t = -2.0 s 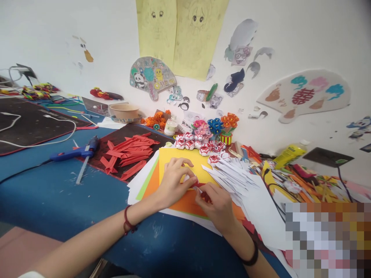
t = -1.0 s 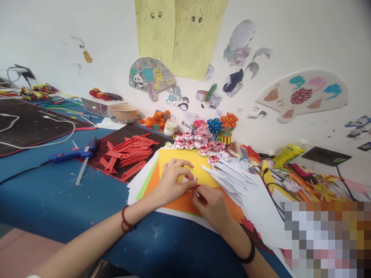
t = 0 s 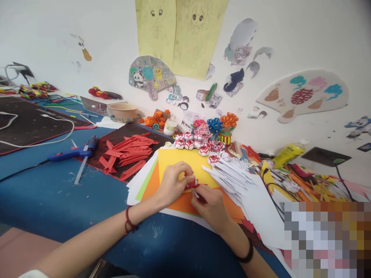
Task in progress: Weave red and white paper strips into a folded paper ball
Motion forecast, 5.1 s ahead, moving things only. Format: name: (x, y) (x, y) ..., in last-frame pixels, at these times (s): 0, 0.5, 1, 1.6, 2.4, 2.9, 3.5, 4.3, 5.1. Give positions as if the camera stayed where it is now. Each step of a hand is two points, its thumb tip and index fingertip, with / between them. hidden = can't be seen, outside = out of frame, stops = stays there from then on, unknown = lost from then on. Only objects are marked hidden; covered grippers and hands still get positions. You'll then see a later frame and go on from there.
red and white woven paper ball: (194, 185) (190, 182) (190, 181) (195, 178) (197, 177) (196, 175) (197, 175) (199, 180) (199, 178)
left hand: (194, 175)/(191, 180) (193, 172)/(191, 178) (188, 171)/(189, 176) (192, 170)/(193, 170) (197, 184)/(198, 181) (195, 183)/(199, 180) (196, 183)/(200, 182) (188, 185)/(199, 187) (196, 180)/(200, 184)
right hand: (195, 192)/(196, 202) (195, 190)/(201, 195) (201, 180)/(202, 188) (201, 185)/(204, 195) (200, 186)/(196, 185) (201, 186)/(197, 185) (202, 184)/(200, 187) (208, 190)/(199, 195) (207, 183)/(202, 186)

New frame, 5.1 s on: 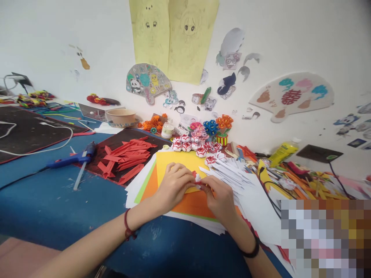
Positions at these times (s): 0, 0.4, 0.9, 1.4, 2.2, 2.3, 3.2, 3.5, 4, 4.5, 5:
red and white woven paper ball: (196, 179) (198, 188) (200, 189) (200, 182) (196, 184) (198, 187) (201, 187) (205, 188) (205, 189) (206, 197) (204, 187)
left hand: (193, 180)/(196, 184) (190, 186)/(194, 188) (198, 182)/(194, 185) (191, 176)/(185, 178) (187, 176)/(186, 179) (188, 180)/(188, 182) (192, 198)/(198, 192) (196, 204)/(200, 196) (196, 197)/(199, 194) (189, 182)/(198, 187) (194, 186)/(197, 188)
right hand: (204, 183)/(199, 187) (203, 186)/(199, 191) (206, 178)/(191, 179) (197, 184)/(202, 165) (200, 181)/(192, 172) unknown

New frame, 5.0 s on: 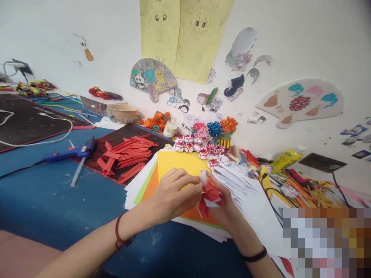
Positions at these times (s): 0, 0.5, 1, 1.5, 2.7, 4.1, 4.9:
red and white woven paper ball: (209, 192) (204, 184) (206, 185) (204, 185) (205, 185) (199, 180) (199, 167)
left hand: (200, 191)/(202, 193) (197, 192)/(198, 193) (195, 189)/(197, 191) (196, 181)/(191, 187) (198, 188)/(200, 188) (197, 180)/(192, 186) (198, 165)/(193, 169)
right hand: (214, 179)/(202, 175) (203, 188)/(199, 171) (215, 179)/(204, 167) (213, 191)/(205, 166) (206, 181)/(198, 174) (201, 184)/(199, 181) (202, 168)/(200, 166)

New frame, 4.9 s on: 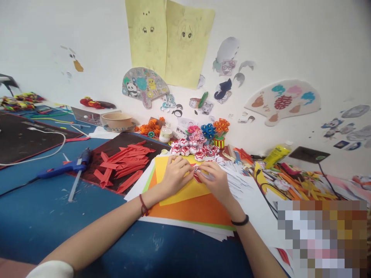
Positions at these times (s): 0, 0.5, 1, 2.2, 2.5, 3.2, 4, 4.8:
left hand: (194, 169)/(190, 173) (194, 171)/(190, 175) (194, 172)/(191, 176) (194, 173)/(191, 177) (195, 175)/(194, 176) (195, 175)/(194, 175) (192, 175)/(191, 176) (190, 179)/(187, 182)
right hand: (198, 171)/(196, 169) (197, 173)/(195, 171) (198, 173)/(195, 171) (197, 174)/(195, 173) (198, 175)/(197, 177) (198, 176)/(196, 177) (197, 176)/(194, 178) (196, 179)/(192, 184)

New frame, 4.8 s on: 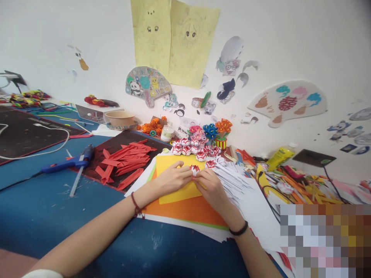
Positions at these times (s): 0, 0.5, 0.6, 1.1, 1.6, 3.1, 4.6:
left hand: (191, 179)/(188, 181) (191, 175)/(190, 176) (192, 175)/(192, 175) (190, 174)/(188, 178) (190, 175)/(189, 180) (193, 173)/(193, 176) (191, 169)/(186, 171)
right hand: (196, 178)/(192, 183) (196, 176)/(194, 176) (197, 176)/(194, 176) (196, 176)/(193, 179) (197, 179)/(191, 181) (202, 175)/(201, 177) (196, 176)/(202, 160)

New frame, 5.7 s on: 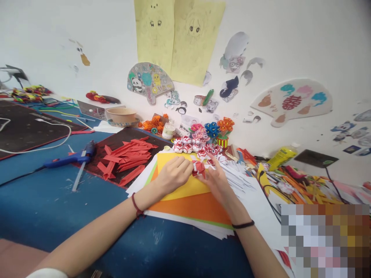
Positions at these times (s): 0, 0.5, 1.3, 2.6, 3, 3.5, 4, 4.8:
red and white woven paper ball: (198, 168) (198, 170) (199, 170) (199, 173) (199, 175) (201, 176) (200, 170) (196, 167)
left hand: (192, 168)/(189, 171) (194, 171)/(191, 176) (196, 177)/(192, 180) (193, 171)/(191, 175) (194, 174)/(192, 176) (195, 174)/(192, 175) (194, 173)/(187, 178) (192, 168)/(190, 167)
right hand: (206, 168)/(205, 155) (204, 166)/(200, 164) (201, 169)/(200, 164) (199, 170)/(197, 164) (197, 175)/(196, 169) (199, 173)/(196, 173) (207, 164)/(205, 157) (201, 173)/(201, 173)

